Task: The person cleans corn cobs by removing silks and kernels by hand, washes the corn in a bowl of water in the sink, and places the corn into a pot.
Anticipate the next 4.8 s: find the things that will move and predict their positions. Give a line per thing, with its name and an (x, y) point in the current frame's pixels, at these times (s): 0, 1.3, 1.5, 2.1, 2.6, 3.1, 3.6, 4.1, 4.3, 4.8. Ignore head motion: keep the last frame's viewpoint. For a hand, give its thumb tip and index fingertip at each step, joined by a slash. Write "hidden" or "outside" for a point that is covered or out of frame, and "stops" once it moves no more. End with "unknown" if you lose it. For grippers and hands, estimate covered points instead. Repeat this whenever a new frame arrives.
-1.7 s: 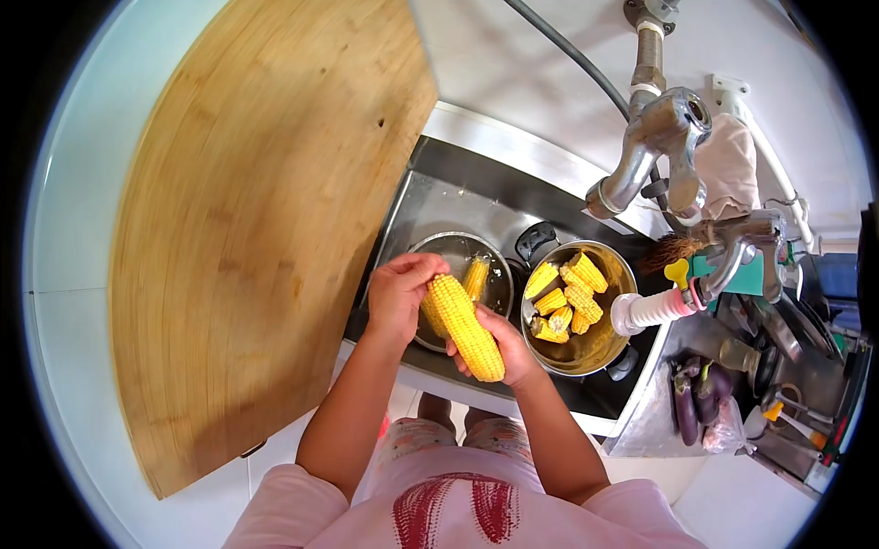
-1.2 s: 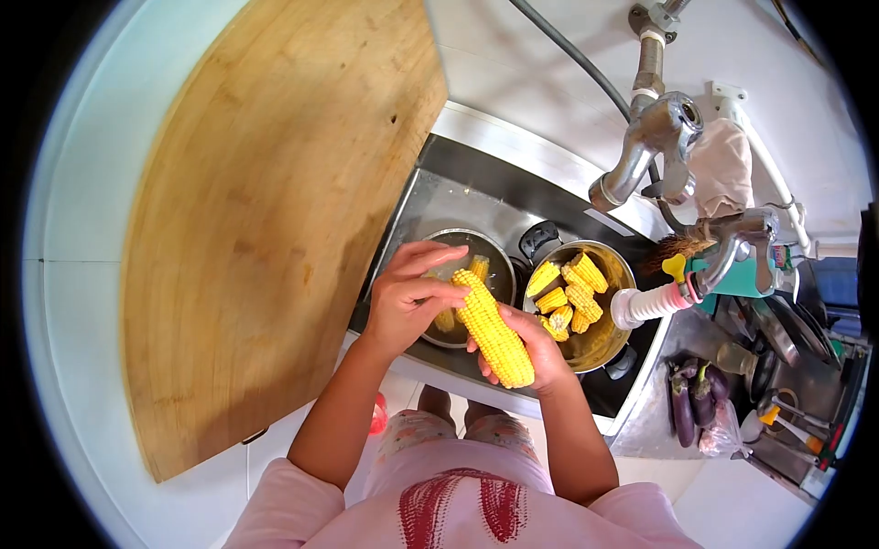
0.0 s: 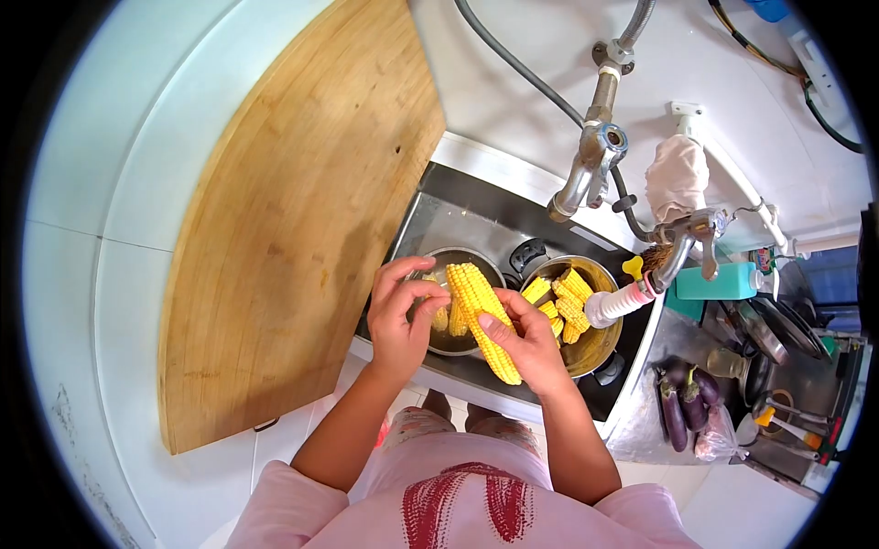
yellow husked corn cob: (485, 323) (483, 312) (481, 316) (494, 311) (495, 305) (485, 314) (488, 310) (491, 308) (499, 308) (505, 305)
left hand: (446, 302)/(443, 295) (458, 298)/(451, 281) (447, 284)/(442, 277) (464, 311)/(463, 307) (471, 336)/(474, 325) (477, 336)/(479, 337) (477, 363)/(475, 355) (468, 330)/(469, 328) (450, 319)/(448, 321) (453, 319)/(452, 303)
right hand: (479, 319)/(481, 301) (485, 312)/(485, 284) (487, 314)/(483, 288) (516, 296)/(490, 291) (515, 294)/(499, 279) (502, 302)/(485, 288) (500, 299)/(487, 283) (501, 300)/(494, 282) (508, 303)/(495, 287) (531, 289)/(486, 290)

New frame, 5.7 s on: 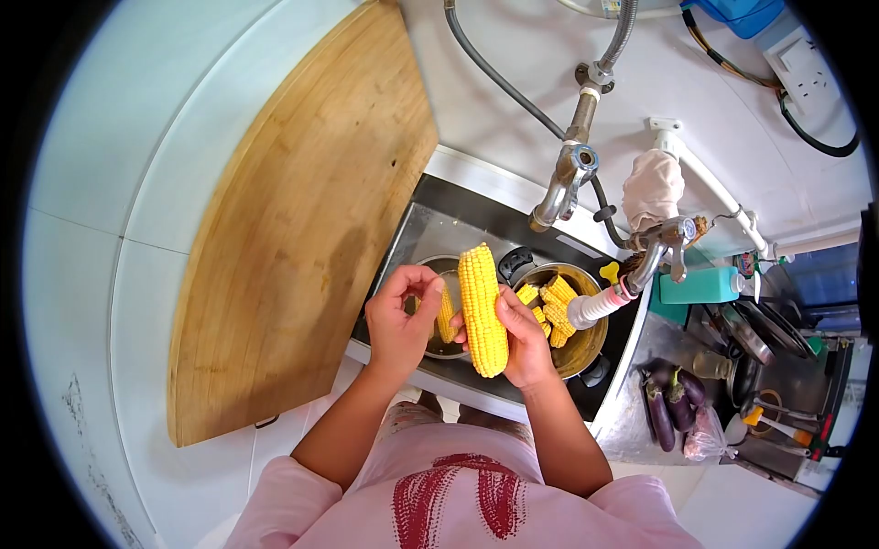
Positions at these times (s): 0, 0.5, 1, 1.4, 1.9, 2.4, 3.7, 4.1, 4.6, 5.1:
yellow husked corn cob: (482, 310) (481, 320) (479, 325) (492, 313) (489, 305) (494, 308) (549, 325) stops
yellow husked corn cob: (445, 314) (445, 314) (445, 314) (445, 314) (445, 314) (445, 314) (449, 300) (451, 288) (457, 286) (450, 284)
yellow husked corn cob: (428, 310) (428, 310) (428, 310) (428, 310) (428, 310) (428, 310) (440, 313) (431, 284) (441, 273) (461, 264)
left hand: (439, 286)/(435, 282) (454, 290)/(454, 289) (460, 285)/(461, 282) (435, 295)/(433, 292) (470, 331)/(464, 326) (446, 302)/(446, 305) (437, 313)/(412, 289) (437, 304)/(434, 298) (435, 308)/(429, 276) (429, 296)/(418, 273)
right hand: (501, 300)/(475, 295) (500, 305)/(471, 304) (478, 320)/(463, 315) (515, 295)/(478, 291) (505, 293)/(483, 280) (520, 290)/(483, 286) (442, 315)/(459, 296) (456, 314)/(467, 288) (454, 302)/(475, 301) (449, 315)/(458, 303)

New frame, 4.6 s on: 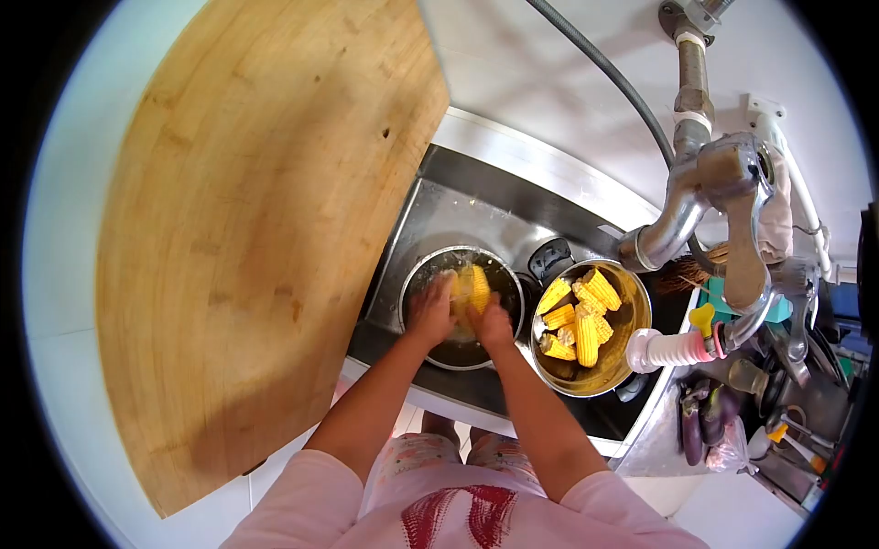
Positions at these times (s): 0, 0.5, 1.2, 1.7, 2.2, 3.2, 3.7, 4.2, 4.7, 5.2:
yellow husked corn cob: (477, 292) (469, 302) (471, 312) (483, 327) (500, 329) (512, 346) (504, 341) (522, 340) (513, 343) (522, 330)
yellow husked corn cob: (457, 296) (475, 308) stops
left hand: (449, 309)/(441, 272) (441, 299)/(427, 271) (443, 297)/(441, 277) (460, 326)/(463, 322) (440, 309)/(435, 307) (445, 322)/(443, 319) (459, 343)/(460, 336) (461, 339)/(465, 326) (479, 356)/(476, 341) (475, 352)/(470, 348)
right hand: (472, 301)/(496, 298) (466, 324)/(477, 306) (464, 348)/(478, 304) (476, 353)/(489, 307) (491, 356)/(507, 311) (544, 339)/(520, 286) (529, 330)/(517, 276) (537, 322)/(510, 280) (531, 328)/(502, 277) (512, 319)/(531, 284)

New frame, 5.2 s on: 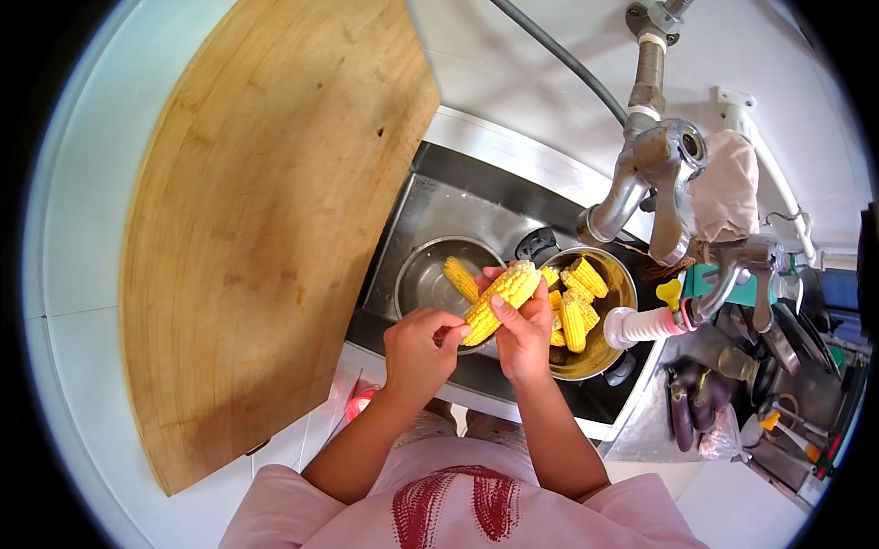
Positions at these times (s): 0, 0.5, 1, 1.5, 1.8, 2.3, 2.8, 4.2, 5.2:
yellow husked corn cob: (500, 302) (498, 315) (500, 319) (499, 326) (493, 327) (502, 321) (499, 321) (505, 324) (507, 327)
left hand: (463, 331)/(459, 326) (451, 324)/(449, 321) (469, 340)/(468, 335) (457, 324)/(456, 324) (475, 328)/(467, 320) (462, 339)/(448, 339) (469, 330)/(469, 319) (434, 284)/(434, 281) (452, 297)/(438, 288)
right hand: (496, 298)/(513, 267) (515, 304)/(507, 265) (510, 309)/(504, 269) (527, 308)/(495, 272) (516, 307)/(487, 276) (529, 294)/(493, 270) (526, 294)/(496, 269) (510, 300)/(505, 292) (522, 301)/(489, 305)

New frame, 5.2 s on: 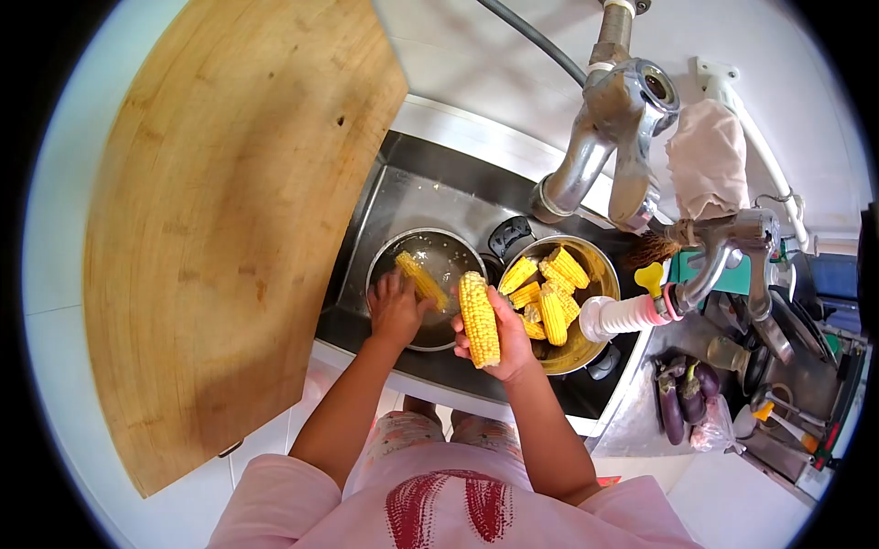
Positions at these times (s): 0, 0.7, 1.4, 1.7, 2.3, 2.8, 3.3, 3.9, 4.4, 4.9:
yellow husked corn cob: (479, 320) (540, 281) stops
yellow husked corn cob: (422, 281) (435, 304) (424, 396) (406, 542) outside outside outside outside outside outside
left hand: (424, 291)/(409, 282) (436, 296)/(441, 288) (419, 337)/(416, 294) (400, 320)/(403, 304) (408, 334)/(407, 334) (407, 348)/(399, 336) (403, 345)/(396, 329) (403, 366)/(400, 363) (398, 379)/(395, 385) (419, 376)/(411, 362)
right hand: (493, 292)/(459, 297) (517, 323)/(493, 313) (450, 283)/(437, 265) (455, 295)/(425, 262) (448, 315)/(431, 274) (441, 300)/(439, 255) (441, 302)/(449, 262) (457, 308)/(453, 276) (450, 311)/(456, 278) (456, 321)/(455, 285)

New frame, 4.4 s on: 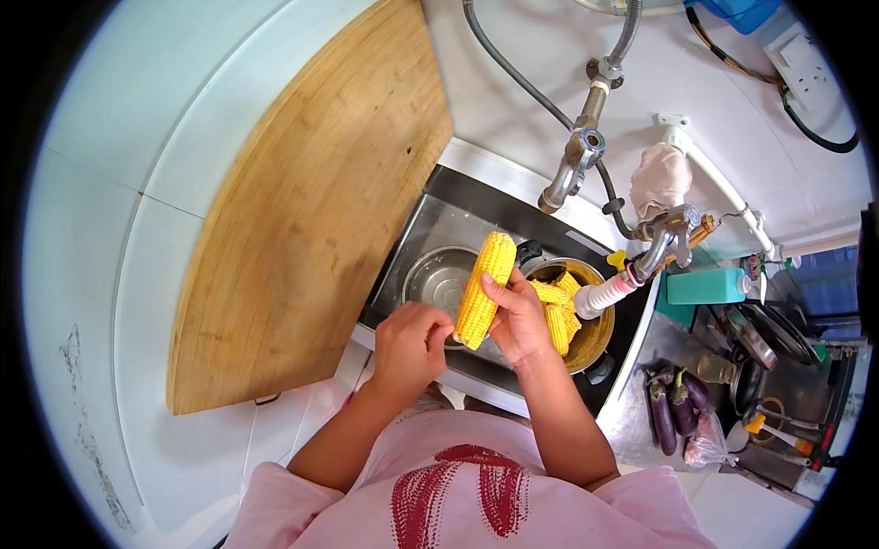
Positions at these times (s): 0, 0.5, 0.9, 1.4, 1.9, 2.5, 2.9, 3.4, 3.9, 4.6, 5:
yellow husked corn cob: (485, 290) (484, 294) (483, 297) (484, 302) (478, 306) (476, 302) (476, 304) (475, 310) (473, 310) (476, 303) (474, 301)
left hand: (443, 324)/(442, 326) (458, 324)/(454, 312) (441, 304)/(441, 306) (455, 331)/(450, 327) (445, 325)/(441, 322) (446, 320)/(440, 317) (452, 321)/(452, 311) (449, 321)/(443, 312) (454, 314)/(449, 306) (447, 321)/(442, 308) (451, 315)/(450, 304)
right hand: (485, 275)/(489, 260) (489, 279)/(488, 264) (485, 285)/(486, 264) (489, 285)/(491, 272) (470, 289)/(494, 281) (462, 291)/(492, 278) (465, 290)/(488, 272) (467, 293)/(485, 278) (476, 288)/(485, 277) (481, 280)/(488, 270) (482, 273)/(487, 267)

